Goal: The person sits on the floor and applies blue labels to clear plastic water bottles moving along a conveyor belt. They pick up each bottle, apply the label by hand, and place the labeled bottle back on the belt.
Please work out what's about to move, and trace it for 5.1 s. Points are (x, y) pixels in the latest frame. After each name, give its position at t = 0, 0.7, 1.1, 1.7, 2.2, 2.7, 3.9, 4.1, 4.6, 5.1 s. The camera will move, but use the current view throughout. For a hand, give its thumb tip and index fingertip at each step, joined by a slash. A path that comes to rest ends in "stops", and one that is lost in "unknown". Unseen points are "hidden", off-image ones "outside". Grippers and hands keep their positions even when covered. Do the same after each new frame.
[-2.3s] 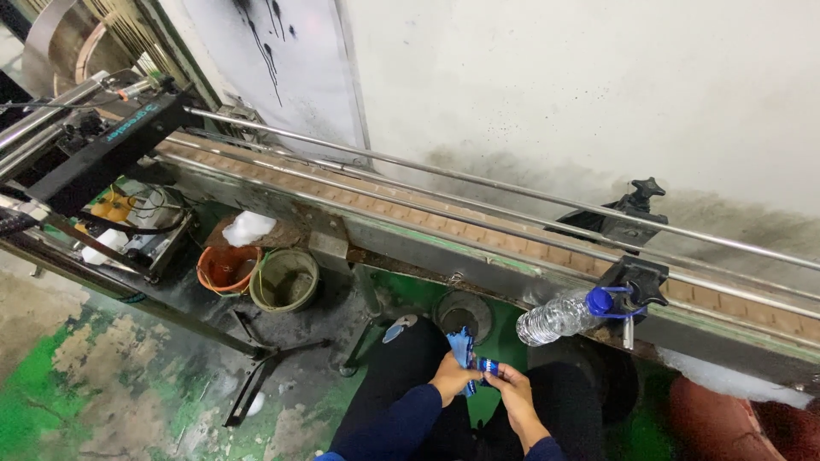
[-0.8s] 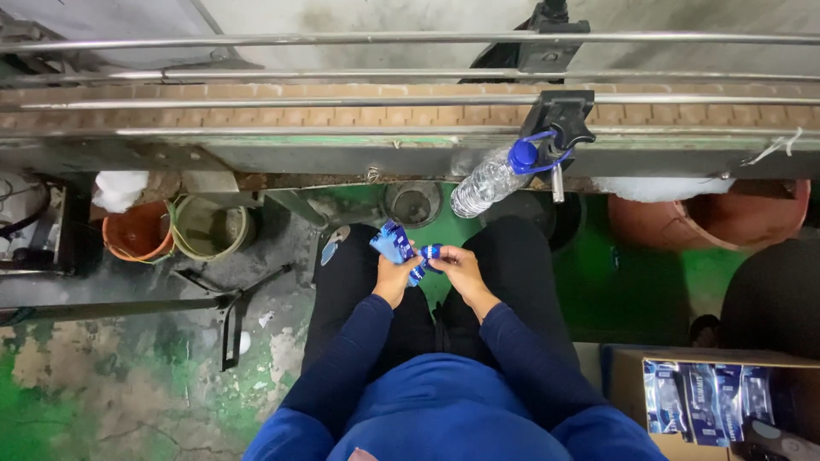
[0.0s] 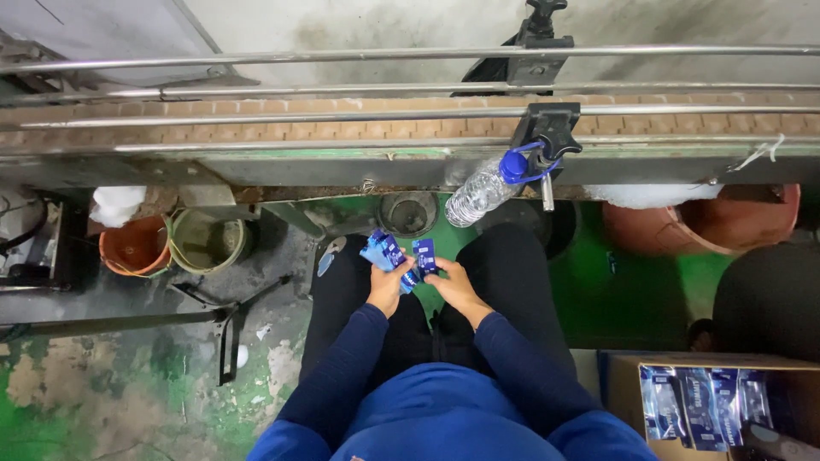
left hand: (415, 259)/(405, 248) (416, 259)/(403, 251) (422, 265)/(409, 252) (428, 264)/(414, 252) (431, 265)/(412, 250) (426, 267)/(409, 251) (419, 260)/(406, 251) (427, 269)/(414, 257) stops
right hand: (422, 278)/(419, 266) (415, 277)/(422, 272) (430, 261)/(432, 260) (426, 265)/(431, 260) (427, 269)/(431, 261) (429, 273)/(430, 269) (430, 271)/(430, 259) (428, 265)/(432, 259) (430, 269)/(436, 264) (430, 265)/(436, 275)

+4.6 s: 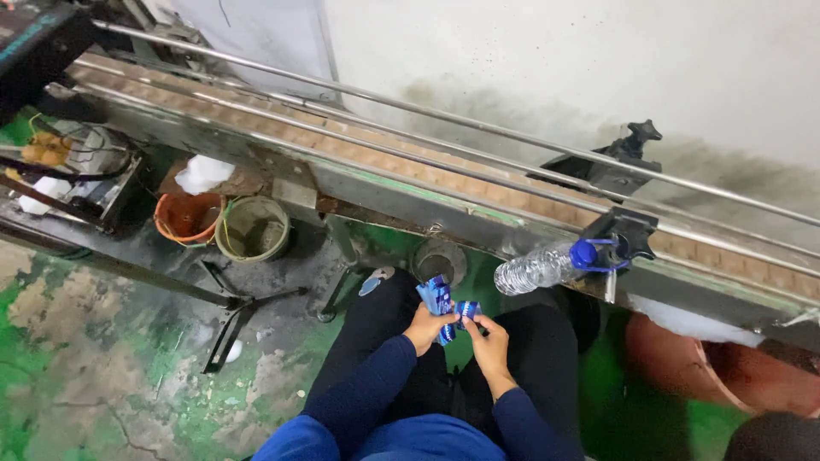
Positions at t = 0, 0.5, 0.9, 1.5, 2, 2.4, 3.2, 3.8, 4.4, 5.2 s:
stack of blue labels: (438, 303) (442, 303) (440, 302) (439, 301) (441, 303) (435, 300) (457, 401) (454, 401) (448, 357) (443, 323)
single blue label sleeve: (468, 311) (470, 315) (468, 314) (466, 313) (468, 314) (482, 311) (472, 313) (477, 346) (501, 315) (470, 334)
left hand: (464, 317)/(455, 303) (460, 315)/(455, 303) (458, 315)/(456, 304) (454, 314)/(452, 301) (461, 316)/(452, 301) (454, 297)/(450, 300) (469, 422)/(481, 415) (466, 432)/(482, 423) (471, 358)/(465, 363) (466, 333)/(460, 326)
right hand: (463, 320)/(469, 318) (467, 315)/(469, 327) (466, 318)/(469, 327) (465, 319)/(468, 323) (468, 319)/(469, 323) (488, 312)/(488, 314) (497, 353)/(470, 316) (480, 433)/(460, 363) (519, 323)/(507, 305) (468, 330)/(468, 333)

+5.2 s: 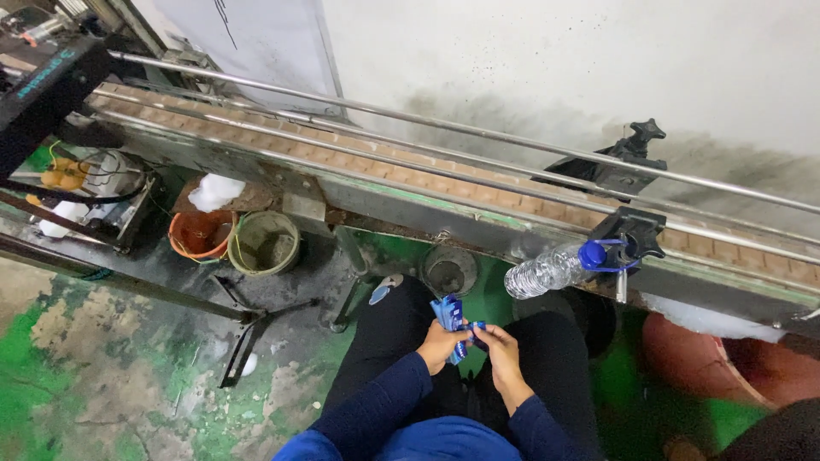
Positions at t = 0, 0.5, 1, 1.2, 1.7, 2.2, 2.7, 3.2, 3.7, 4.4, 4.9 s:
stack of blue labels: (450, 321) (450, 321) (441, 310) (442, 311) (446, 314) (444, 314) (446, 313) (445, 313) (445, 313) (439, 311) (437, 310)
single blue label sleeve: (477, 332) (476, 328) (477, 307) (477, 305) (477, 306) (472, 312) (482, 307) (476, 312) (474, 312) (473, 308) (507, 312)
left hand: (473, 331)/(467, 324) (469, 334)/(466, 325) (464, 318)/(457, 311) (467, 322)/(459, 311) (471, 326)/(465, 314) (473, 327)/(465, 314) (469, 327)/(464, 316) (471, 323)/(463, 314) (468, 325)/(462, 314) (464, 324)/(459, 314) (459, 315)/(453, 313)
right hand: (474, 328)/(474, 330) (473, 330)/(473, 327) (476, 323)/(480, 317) (472, 323)/(476, 318) (476, 319)/(480, 316) (470, 322)/(476, 315) (472, 319)/(478, 316) (473, 320)/(477, 317) (468, 322)/(473, 319) (464, 322)/(470, 321) (509, 311)/(514, 311)

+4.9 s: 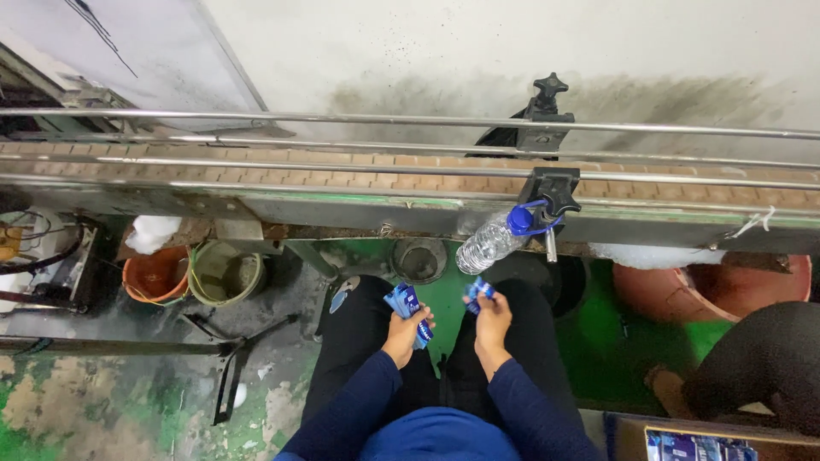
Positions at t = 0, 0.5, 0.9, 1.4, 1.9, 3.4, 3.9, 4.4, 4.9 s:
single blue label sleeve: (478, 295) (491, 273) (453, 291) (440, 294) (442, 295) (444, 309) stops
right hand: (480, 293)/(484, 292) (468, 272)/(505, 254) (455, 298)/(452, 271) (440, 312)/(438, 281) (443, 306)/(440, 282) (440, 310)/(439, 312) (437, 313)/(438, 313) (442, 309)/(438, 311) (450, 307)/(454, 314)

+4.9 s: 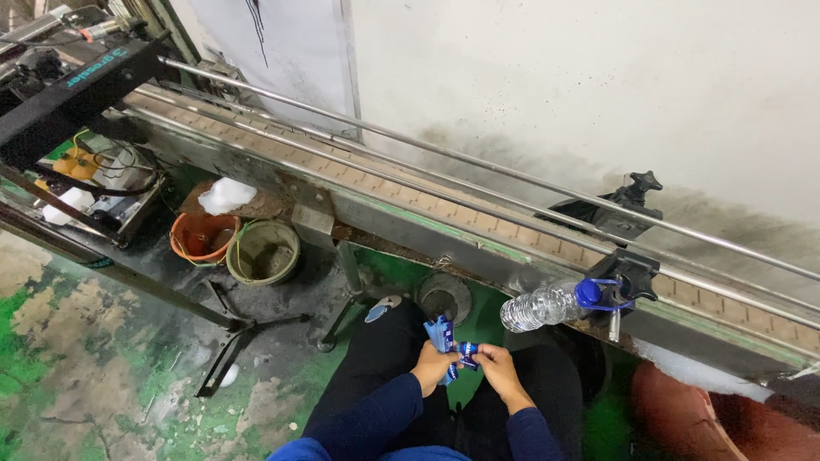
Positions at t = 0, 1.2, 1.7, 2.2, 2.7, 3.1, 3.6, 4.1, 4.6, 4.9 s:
right hand: (474, 355)/(477, 363) (466, 356)/(466, 353) stops

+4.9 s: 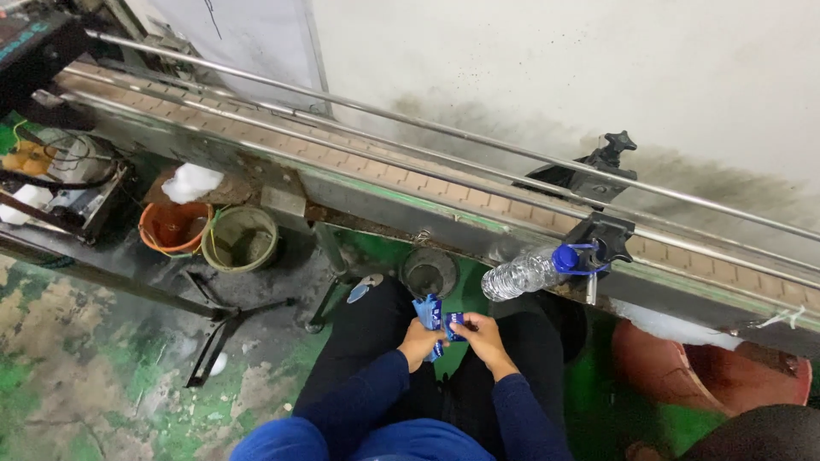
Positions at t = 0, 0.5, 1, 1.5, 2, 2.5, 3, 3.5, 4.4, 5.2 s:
stack of blue labels: (429, 320) (424, 317) (424, 318) (435, 329) (438, 326) (445, 325) (455, 324) (421, 319) (440, 325) (433, 320)
single blue label sleeve: (455, 325) (460, 322) (455, 330) (456, 327) (461, 322) (462, 315) (476, 310) (454, 308) (472, 317) (547, 306)
left hand: (447, 333)/(443, 326) (445, 321)/(439, 322) (438, 320)/(433, 321) (449, 338)/(452, 334) (446, 332)/(447, 323) (460, 333)/(458, 330) (472, 336)/(473, 326) (430, 318)/(437, 316) (453, 330)/(447, 317) (445, 322)/(446, 321)
right hand: (447, 323)/(451, 325) (453, 318)/(455, 323) (449, 328)/(453, 329) (454, 331)/(455, 335) (456, 320)/(455, 322) (461, 312)/(459, 315) (476, 311)/(471, 312) (457, 306)/(458, 313) (469, 312)/(471, 322) (514, 289)/(555, 297)

